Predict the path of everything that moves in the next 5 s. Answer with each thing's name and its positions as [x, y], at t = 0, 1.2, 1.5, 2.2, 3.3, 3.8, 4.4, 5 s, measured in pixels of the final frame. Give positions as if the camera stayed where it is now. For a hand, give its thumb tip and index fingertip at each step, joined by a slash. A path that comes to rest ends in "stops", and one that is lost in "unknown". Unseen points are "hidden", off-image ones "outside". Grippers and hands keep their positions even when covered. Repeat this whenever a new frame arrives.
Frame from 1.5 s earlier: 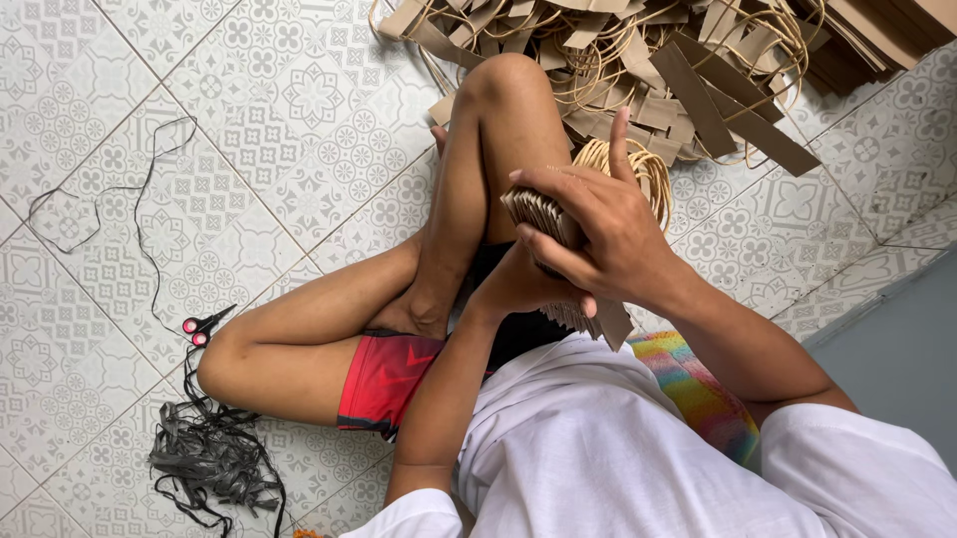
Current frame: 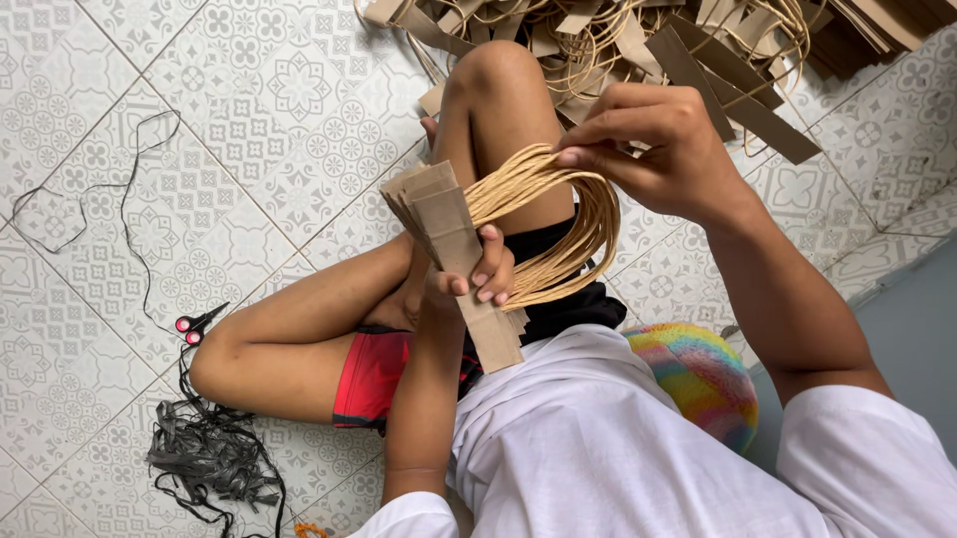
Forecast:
stacked bundle of paper bag handles: [501, 247] [453, 238] [465, 227] [482, 230] [498, 234] [477, 220] [488, 230] [468, 212]
left hand: [461, 291]/[491, 230] [420, 273]/[422, 203] [440, 257]/[449, 200] [458, 269]/[471, 211] [461, 279]/[488, 204] [447, 262]/[452, 191] [445, 280]/[460, 236] [425, 266]/[434, 219]
right hand: [556, 164]/[557, 149] [598, 198]/[586, 159] [617, 184]/[605, 126] [620, 175]/[588, 87] [554, 151]/[546, 141] [553, 165]/[531, 106] [578, 133]/[554, 88] [653, 128]/[571, 56]

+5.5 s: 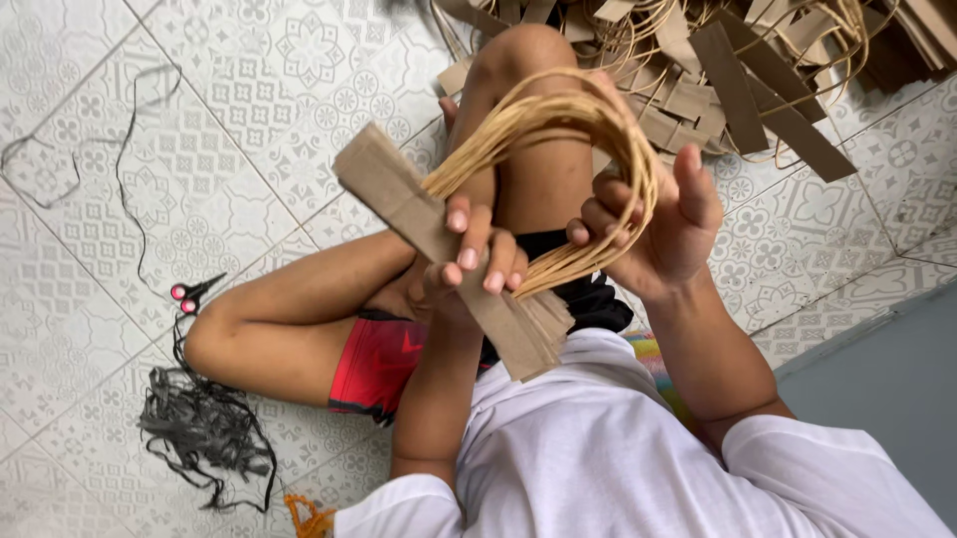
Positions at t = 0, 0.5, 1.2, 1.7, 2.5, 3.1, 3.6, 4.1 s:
stacked bundle of paper bag handles: [490, 227] [525, 236] [531, 231] [520, 230] [497, 295] [472, 217] [499, 217] [487, 200]
left hand: [457, 273]/[459, 232] [494, 270]/[500, 238] [493, 247]/[500, 228] [484, 249]/[492, 224] [469, 303]/[479, 281] [524, 284]/[511, 234] [533, 264]/[530, 233] [502, 231]/[502, 213]
right hand: [689, 151]/[595, 84] [732, 118]/[605, 76] [695, 102]/[552, 110] [729, 122]/[579, 103] [686, 146]/[540, 150] [583, 235]/[592, 145] [465, 279]/[445, 246] [516, 281]/[549, 199]

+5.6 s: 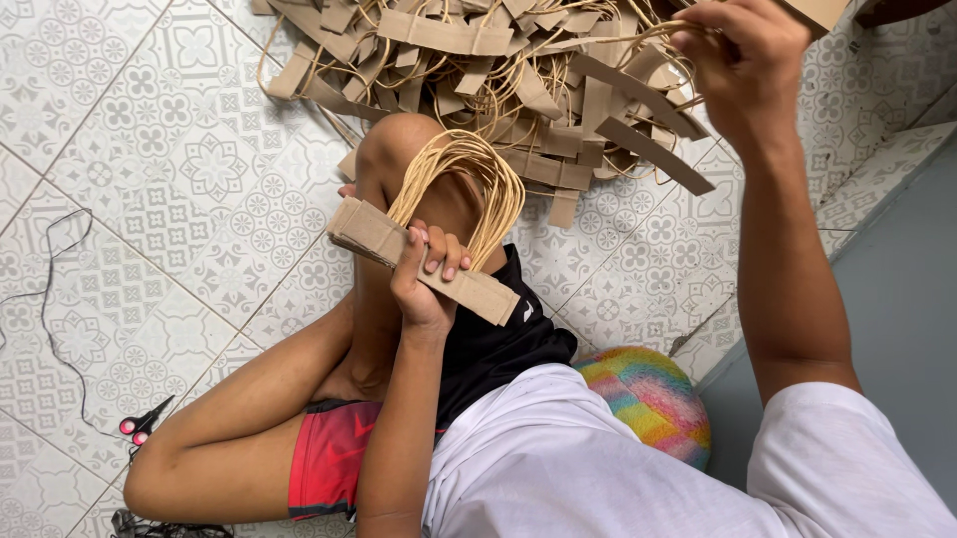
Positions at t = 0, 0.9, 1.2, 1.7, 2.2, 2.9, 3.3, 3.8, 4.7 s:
stacked bundle of paper bag handles: [437, 236] [443, 282] [418, 296] [426, 306] [433, 334] [445, 350] [450, 346] [342, 296] [382, 322]
small bunch of paper bag handles: [792, 18] [494, 319] [471, 317] hidden hidden hidden hidden hidden hidden
left hand: [417, 231]/[423, 246] [418, 342]/[478, 279] [420, 332]/[436, 280] [461, 338]/[447, 285] [479, 365]/[459, 322] [492, 385]/[476, 322] [489, 393]/[483, 303] [351, 314]/[340, 277] [379, 348]/[385, 303]
right hand: [673, 28]/[678, 20] [489, 192]/[480, 183] [448, 281]/[453, 231] [430, 353]/[418, 294] [427, 343]/[419, 296] [399, 368]/[384, 322] [385, 359]/[370, 305] [401, 415]/[384, 396] [417, 307]/[433, 229]

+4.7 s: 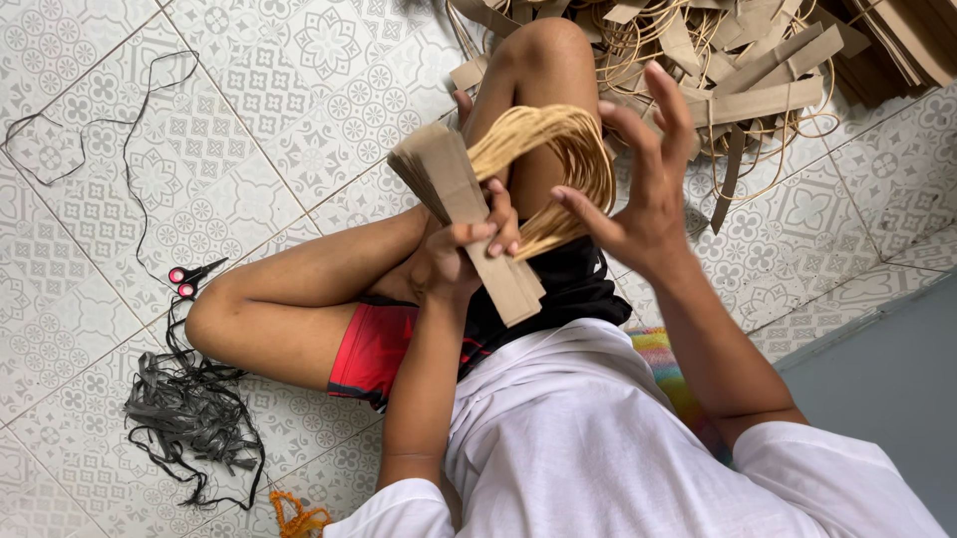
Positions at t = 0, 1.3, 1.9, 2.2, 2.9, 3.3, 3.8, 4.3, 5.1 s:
stacked bundle of paper bag handles: [493, 209] [509, 225] [522, 230] [529, 246] [535, 236] [542, 233] [521, 186] [519, 142] [534, 129]
left hand: [484, 233]/[501, 192] [479, 250]/[482, 220] [465, 260]/[506, 215] [488, 276]/[531, 233] [571, 274]/[576, 239] [594, 270]/[577, 254] [543, 201]/[547, 196] [478, 154]/[482, 133] [504, 137]/[511, 110]
right hand: [551, 190]/[606, 106] [626, 176]/[590, 103] [614, 182]/[630, 77] [583, 174]/[570, 156] [501, 205]/[496, 161] [498, 211]/[496, 143] [533, 224]/[577, 89] [575, 273]/[565, 231] [770, 137]/[790, 136]

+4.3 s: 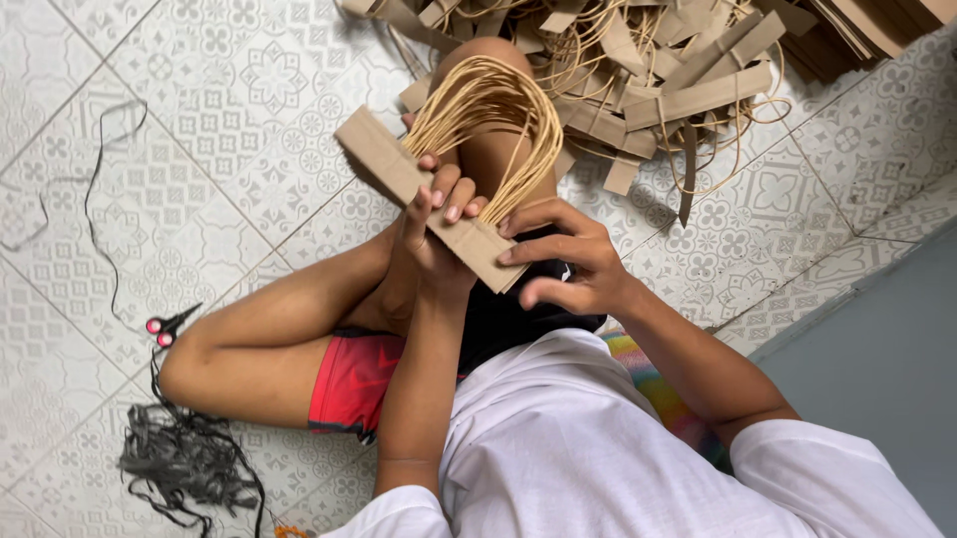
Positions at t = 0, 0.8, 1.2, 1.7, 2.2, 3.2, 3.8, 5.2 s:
stacked bundle of paper bag handles: [453, 176] [477, 153] [480, 162] [509, 206] [448, 286] [434, 297] [469, 284] [604, 103]
brown paper bag handle: [698, 99] [698, 99] [703, 93] [635, 220] [482, 290] hidden hidden hidden
left hand: [418, 189]/[421, 166] [445, 166]/[450, 137] [447, 170]/[456, 146] [492, 239]/[510, 191] [466, 332]/[490, 264] [485, 346]/[478, 284] [514, 327]/[510, 285] [597, 120]/[599, 97]
right hand: [520, 306]/[507, 263] [724, 127]/[745, 124] [743, 133]/[745, 125] [683, 128]/[673, 124] [509, 194]/[496, 189] [413, 330]/[381, 281] [435, 323]/[421, 263] [707, 93]/[720, 81]

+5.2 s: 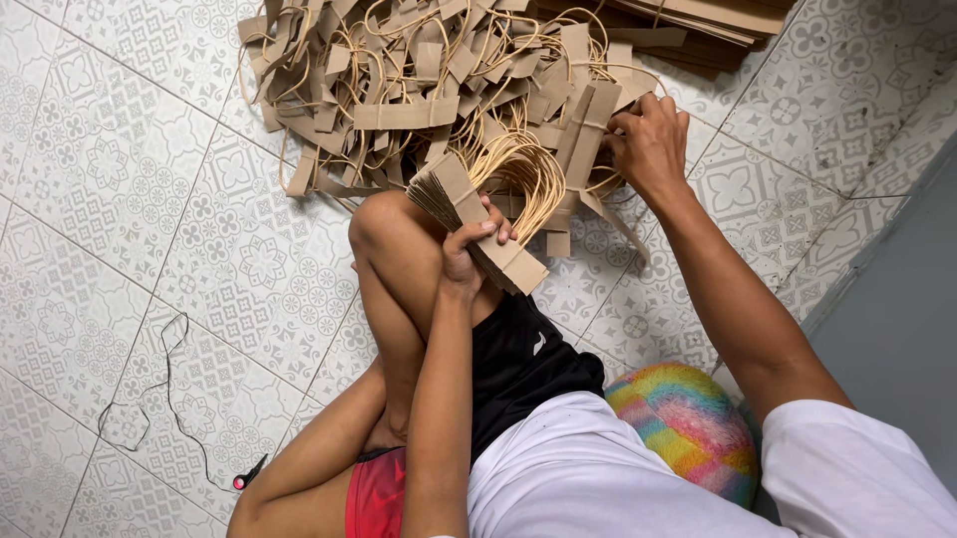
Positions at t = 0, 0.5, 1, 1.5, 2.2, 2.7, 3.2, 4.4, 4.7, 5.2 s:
stacked bundle of paper bag handles: [490, 209] [483, 212] [472, 249] [448, 267] [423, 284] [441, 301] [427, 317] [405, 307] [409, 305] [394, 292]
small bunch of paper bag handles: [591, 131] [648, 109] [504, 237] [464, 257] hidden hidden hidden hidden hidden hidden
left hand: [489, 227]/[486, 204] [484, 223]/[483, 203] [500, 268]/[481, 207] [476, 287]/[466, 242] [415, 317]/[413, 275] [435, 338]/[437, 285] [424, 347]/[428, 295] [405, 340]/[394, 291] [410, 341]/[395, 291] [399, 328]/[385, 272]
right hand: [606, 139]/[614, 125] [668, 36]/[655, 64] [486, 203]/[480, 207] [488, 261]/[463, 239] [489, 298]/[490, 257] [498, 236]/[493, 212] [496, 263]/[505, 269] [497, 276]/[496, 277] [484, 276]/[478, 276] [470, 403]/[436, 323]

